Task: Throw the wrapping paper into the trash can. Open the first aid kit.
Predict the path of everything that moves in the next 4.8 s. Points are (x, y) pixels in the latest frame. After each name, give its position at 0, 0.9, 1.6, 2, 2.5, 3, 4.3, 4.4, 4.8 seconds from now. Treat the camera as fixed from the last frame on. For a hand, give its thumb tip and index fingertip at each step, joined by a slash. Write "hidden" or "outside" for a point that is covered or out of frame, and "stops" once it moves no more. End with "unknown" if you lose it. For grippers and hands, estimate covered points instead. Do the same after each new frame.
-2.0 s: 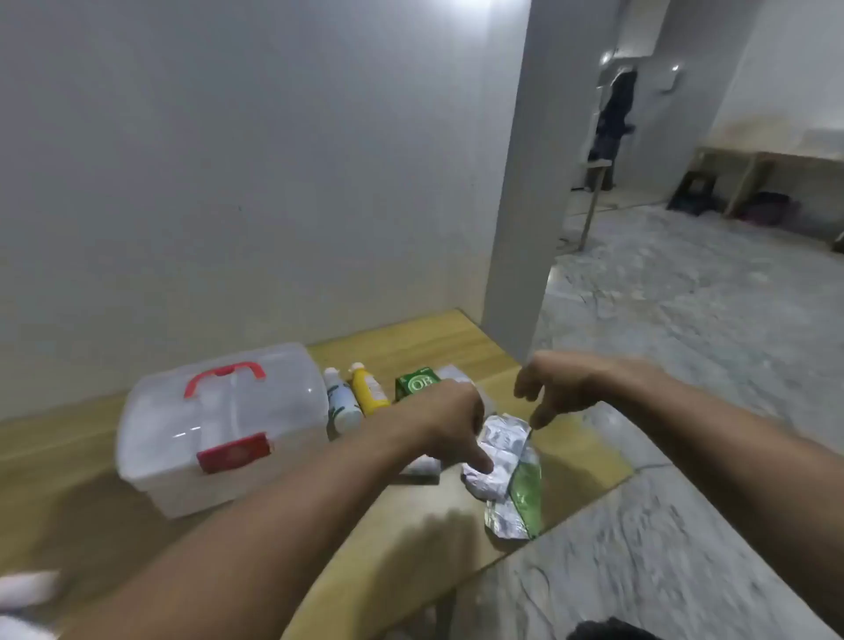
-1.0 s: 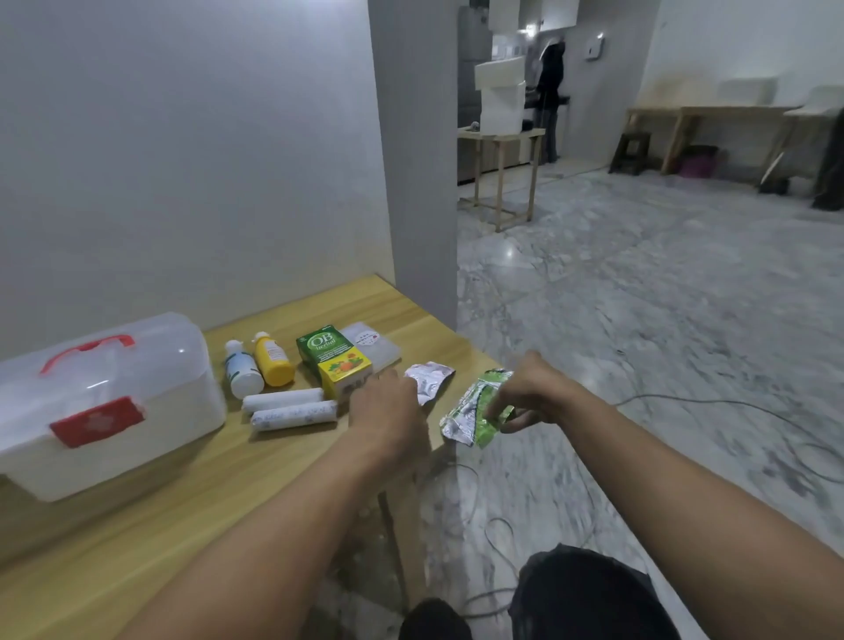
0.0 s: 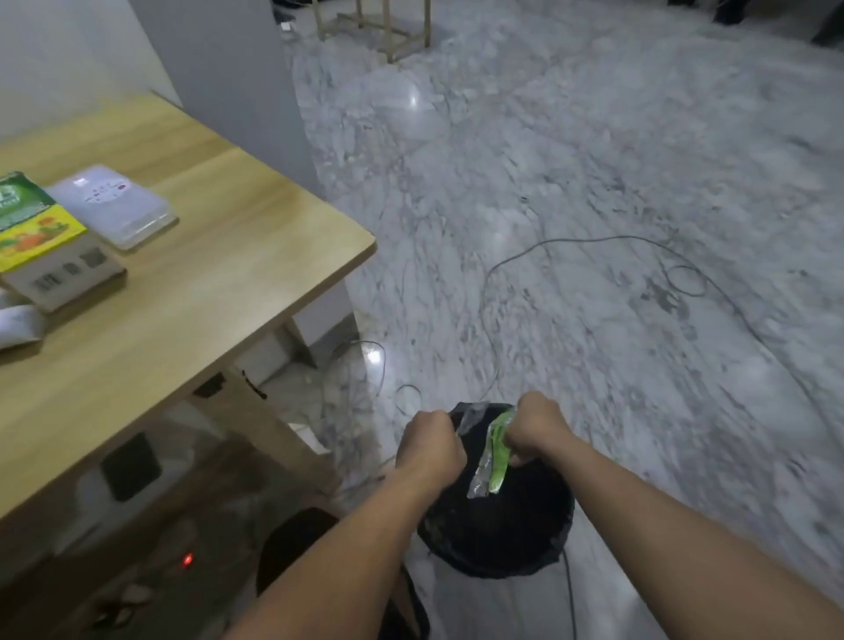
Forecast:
left hand: (451, 436)/(443, 451) (438, 261)/(420, 270) outside outside outside outside outside outside outside
right hand: (507, 459)/(513, 437) (452, 257)/(449, 223) outside outside outside outside outside outside outside

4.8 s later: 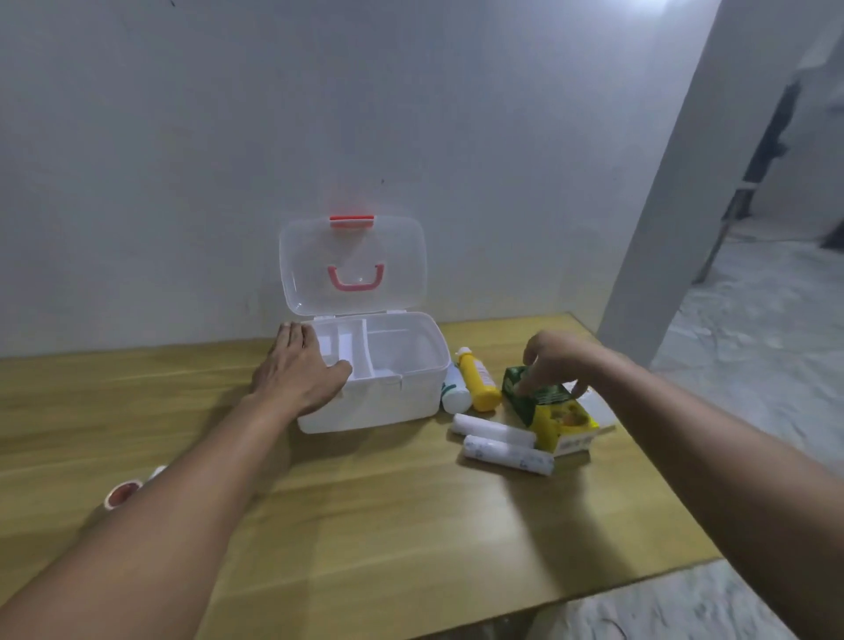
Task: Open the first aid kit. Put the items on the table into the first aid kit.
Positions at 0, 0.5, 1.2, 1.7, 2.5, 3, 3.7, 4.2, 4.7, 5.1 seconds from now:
green and yellow medicine box: (549, 412) (513, 338) (405, 357) (389, 364) (382, 369) (382, 369) (382, 369) hidden hidden hidden
flat translucent plastic case: (596, 406) (596, 406) (596, 406) (596, 406) (596, 406) (546, 367) (398, 353) (387, 358) stops
yellow bottle with white cap: (477, 380) (477, 380) (477, 380) (477, 380) (477, 380) (477, 380) (477, 380) (477, 380) (477, 380) (489, 364)
left hand: (342, 359)/(302, 320) (340, 358)/(333, 321) (339, 356)/(335, 323) (337, 358)/(335, 324) (336, 358)/(334, 323) (336, 359)/(335, 324) (338, 359)/(334, 324) (336, 361)/(334, 326) (335, 358)/(324, 354) (331, 358)/(325, 354)
right hand: (519, 393)/(532, 372) (489, 329)/(492, 305) (408, 365)/(399, 341) (400, 375)/(399, 340) (524, 377)/(544, 368) (548, 393)/(558, 366) (414, 355)/(390, 320) (392, 377)/(393, 332) (475, 345)/(478, 345) (481, 372)/(489, 371)

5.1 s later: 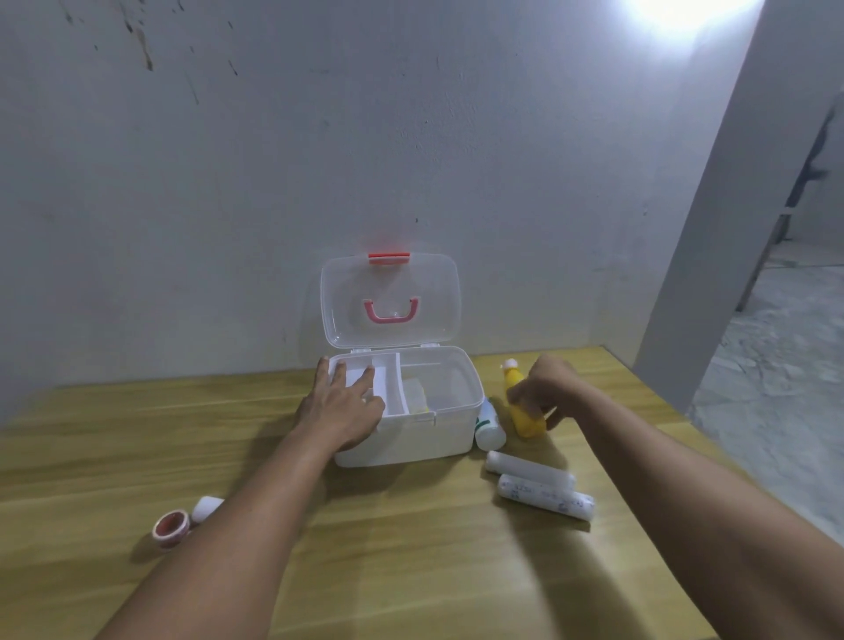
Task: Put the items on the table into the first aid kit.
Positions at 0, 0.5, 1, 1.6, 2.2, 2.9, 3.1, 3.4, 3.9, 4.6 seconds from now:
yellow bottle with white cap: (522, 400) (448, 372) (436, 391) stops
white bottle with green label: (488, 426) (488, 426) (488, 426) (497, 412) (447, 352) (425, 394) stops
pair of wrapped bandage rolls: (539, 486) (539, 486) (539, 486) (539, 486) (539, 486) (539, 486) (539, 486) (539, 486) (532, 492) (496, 381)
left hand: (366, 392)/(358, 386) (369, 390)/(363, 373) (370, 393)/(368, 359) (374, 389)/(368, 362) (369, 389)/(359, 379) (371, 392)/(368, 359) (370, 391)/(365, 367) (371, 388)/(362, 380) (370, 388)/(364, 362) (369, 391)/(366, 361)
right hand: (514, 407)/(522, 406) (442, 380)/(453, 346) (436, 367)/(448, 360) (483, 413)/(498, 407) (447, 362)/(455, 330) (425, 402)/(430, 383) (469, 389)/(471, 376) (537, 512)/(538, 474) (514, 515)/(487, 448) (469, 368)/(476, 325)

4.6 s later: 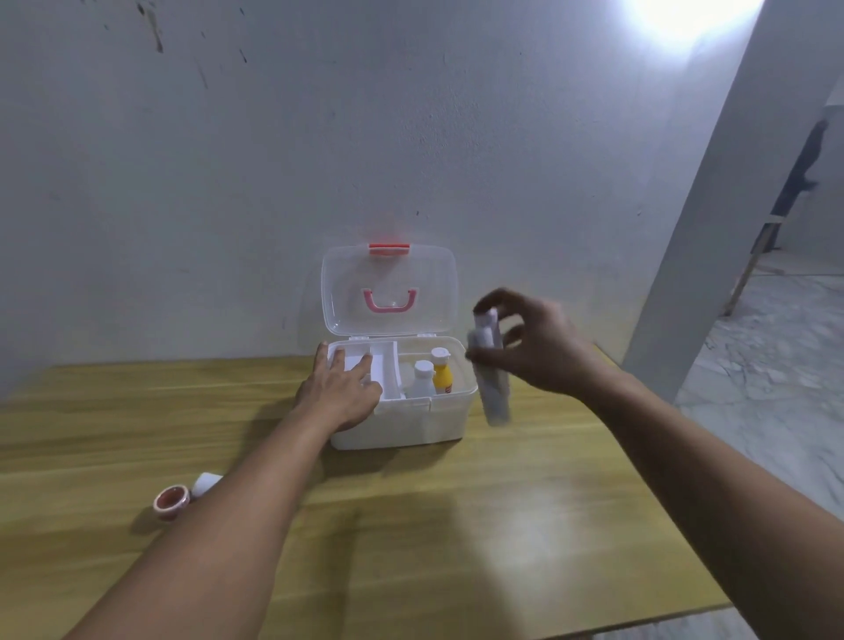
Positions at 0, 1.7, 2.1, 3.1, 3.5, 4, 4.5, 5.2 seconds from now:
pair of wrapped bandage rolls: (491, 368) (450, 363) (453, 381) hidden hidden hidden hidden hidden
long and short white gauze rolls: (206, 486) (206, 486) (206, 486) (206, 486) (206, 486) (231, 526) (243, 513) (272, 492)
left hand: (367, 376)/(364, 349) (364, 375)/(362, 353) (368, 375)/(364, 347) (259, 404)/(254, 383) (168, 523)/(243, 475) (225, 483)/(253, 473) (217, 471)/(275, 448) (241, 489)/(256, 491)
right hand: (466, 354)/(473, 314) (436, 353)/(438, 336) (465, 365)/(446, 352) (421, 358)/(429, 340) stops

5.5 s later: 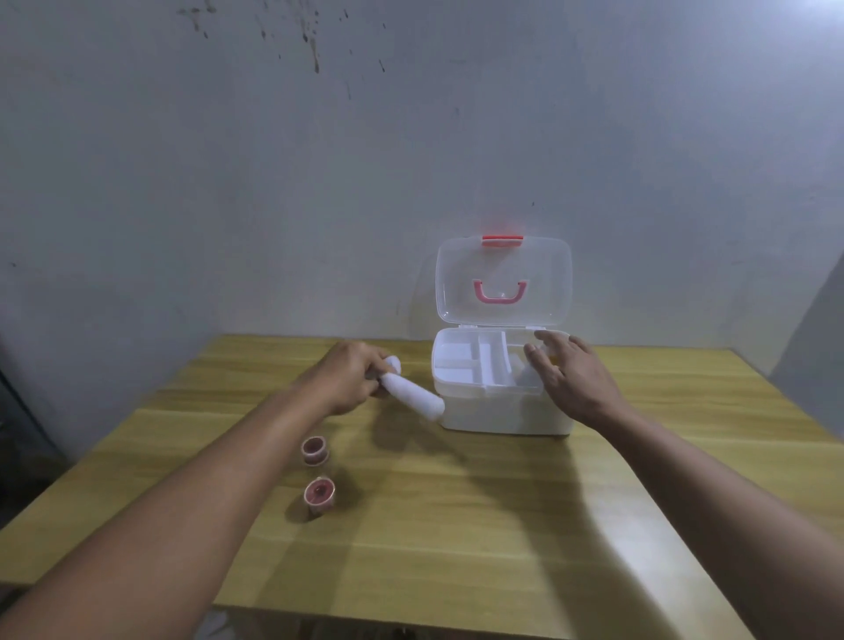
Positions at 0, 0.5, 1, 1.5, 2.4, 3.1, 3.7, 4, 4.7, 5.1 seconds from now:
long and short white gauze rolls: (407, 391) (486, 356) stops
pair of red and white tape rolls: (318, 474) hidden hidden hidden (340, 436) (476, 359) (477, 367) (465, 363) (471, 365) (473, 365)
left hand: (379, 391)/(391, 389) (458, 355)/(464, 348) (471, 333)/(480, 301) (480, 338)/(470, 315) (344, 445)/(360, 425) (491, 368)/(483, 334) (478, 347)/(466, 330) (450, 364)/(444, 352) (457, 369)/(465, 350) (456, 368)/(466, 341)

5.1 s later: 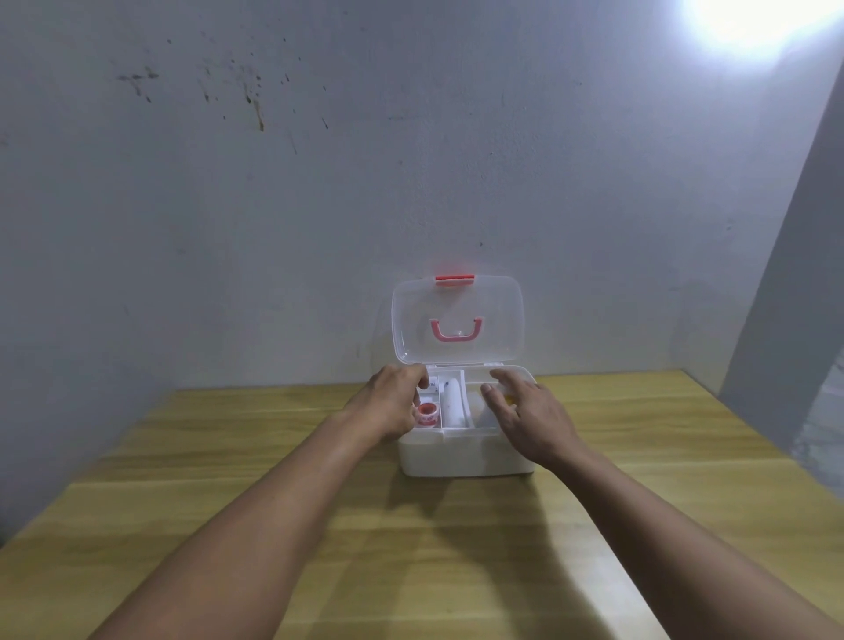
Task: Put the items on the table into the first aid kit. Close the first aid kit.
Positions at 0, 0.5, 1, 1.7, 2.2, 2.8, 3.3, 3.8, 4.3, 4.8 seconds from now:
translucent first aid kit with red handle: (466, 420) (466, 420) (466, 420) (468, 412) (465, 415) (464, 417) (468, 416) (467, 410) (464, 385) (463, 377)
left hand: (414, 413)/(423, 384) (425, 415)/(422, 369) (401, 372)/(405, 352) (402, 296)/(403, 311) (414, 401)/(408, 381) (462, 437)/(408, 393) (463, 443)/(412, 379) (451, 437)/(415, 365) (431, 400)/(415, 347) (438, 402)/(413, 332)
right hand: (486, 384)/(491, 369) (486, 385)/(492, 370) (486, 385)/(491, 367) (517, 300)/(538, 284) (507, 399)/(504, 383) (483, 437)/(486, 392) (491, 445)/(485, 383) (505, 426)/(487, 371) (511, 390)/(483, 344) (508, 386)/(484, 333)

